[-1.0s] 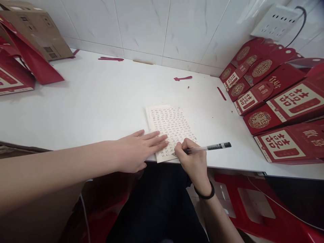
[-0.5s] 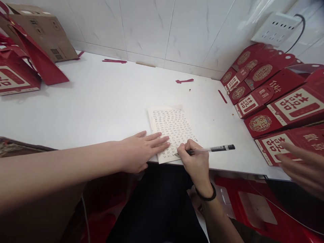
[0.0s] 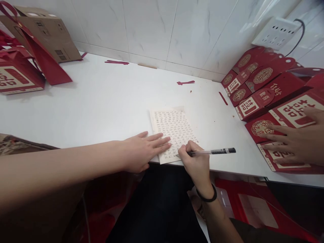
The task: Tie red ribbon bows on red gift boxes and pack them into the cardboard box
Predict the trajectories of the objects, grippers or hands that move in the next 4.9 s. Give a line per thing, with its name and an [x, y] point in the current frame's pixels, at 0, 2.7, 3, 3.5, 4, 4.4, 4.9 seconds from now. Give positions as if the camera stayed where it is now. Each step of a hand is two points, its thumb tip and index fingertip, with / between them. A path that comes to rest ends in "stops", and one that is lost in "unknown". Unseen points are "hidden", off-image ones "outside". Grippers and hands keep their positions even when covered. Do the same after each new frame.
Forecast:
clear pen with black cap: [208, 152] [206, 151] [208, 153] [176, 166] [183, 154] [171, 151] [162, 152]
tapered red gift box with ribbon loop: [47, 61] [59, 63] [113, 95] hidden hidden hidden hidden
left hand: [145, 163]/[172, 148] [44, 54]/[44, 51] [98, 82]/[96, 82] [126, 117]/[131, 105] [130, 110]/[139, 92] [137, 108]/[133, 88] [135, 119]/[143, 121]
right hand: [183, 146]/[191, 158] [181, 145]/[187, 155] [185, 142]/[188, 156] [153, 138]/[156, 126] [155, 127]/[151, 127] [152, 124]/[150, 117] [146, 126]/[144, 122]

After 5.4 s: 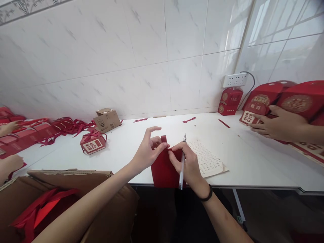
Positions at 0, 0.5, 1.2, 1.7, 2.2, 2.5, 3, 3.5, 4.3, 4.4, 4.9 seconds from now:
left hand: [166, 143]/[163, 132] [164, 147]/[171, 142] [162, 152]/[172, 139] [162, 152]/[174, 139] [163, 151]/[174, 136] [164, 151]/[174, 136] [163, 151]/[173, 134] [163, 151]/[173, 134] [164, 152]/[172, 133] [164, 151]/[173, 133] [164, 150]/[173, 138]

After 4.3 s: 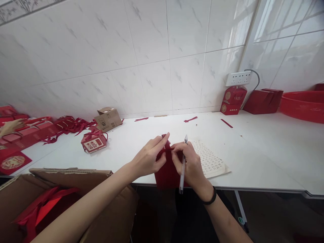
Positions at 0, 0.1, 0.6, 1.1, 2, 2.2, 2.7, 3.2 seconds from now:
left hand: [164, 152]/[173, 133] [164, 152]/[173, 133] [164, 151]/[174, 139] [164, 151]/[173, 145] [163, 153]/[173, 147] [162, 153]/[172, 145] [164, 154]/[166, 154] [165, 154]/[166, 156]

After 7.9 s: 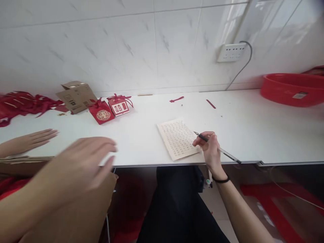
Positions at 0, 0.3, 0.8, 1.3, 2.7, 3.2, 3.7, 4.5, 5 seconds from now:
clear pen with black cap: [218, 147] [207, 149] [209, 145] [208, 145] [219, 148] [213, 148] [208, 148] [173, 118] [179, 123]
red gift box with bow and round gold emblem: [102, 113] [102, 113] [102, 113] [102, 113] [102, 113] [110, 113] [115, 117] [153, 140] [152, 140]
right hand: [212, 134]/[200, 137] [188, 139]/[191, 140] [190, 144]/[198, 151] [190, 145]/[198, 151] [194, 137]/[190, 143] unknown

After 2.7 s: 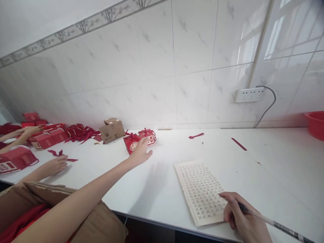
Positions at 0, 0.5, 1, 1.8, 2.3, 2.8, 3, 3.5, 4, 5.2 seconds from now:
clear pen with black cap: [271, 221] [260, 218] [250, 216] [196, 162] [203, 169] [203, 171] [202, 171] [202, 174] [205, 177] [211, 173]
red gift box with bow and round gold emblem: [132, 144] [134, 145] [138, 150] [173, 185] stops
left hand: [150, 151]/[152, 142] [135, 146]/[128, 140] [138, 149]/[130, 140] [154, 176]/[176, 164] [160, 153]/[165, 156] [173, 174]/[172, 175] [172, 170]/[171, 173] [171, 173]/[170, 175] stops

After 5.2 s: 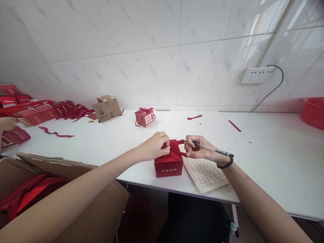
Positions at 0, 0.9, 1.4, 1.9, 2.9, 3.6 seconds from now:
clear pen with black cap: [209, 148] [202, 148] stops
left hand: [168, 148]/[166, 150] [163, 143]/[160, 145] [159, 141]/[155, 144] [159, 146]/[159, 145] [161, 143]/[155, 145] [159, 142]/[150, 146]
right hand: [186, 156]/[195, 149] [179, 141]/[183, 143] stops

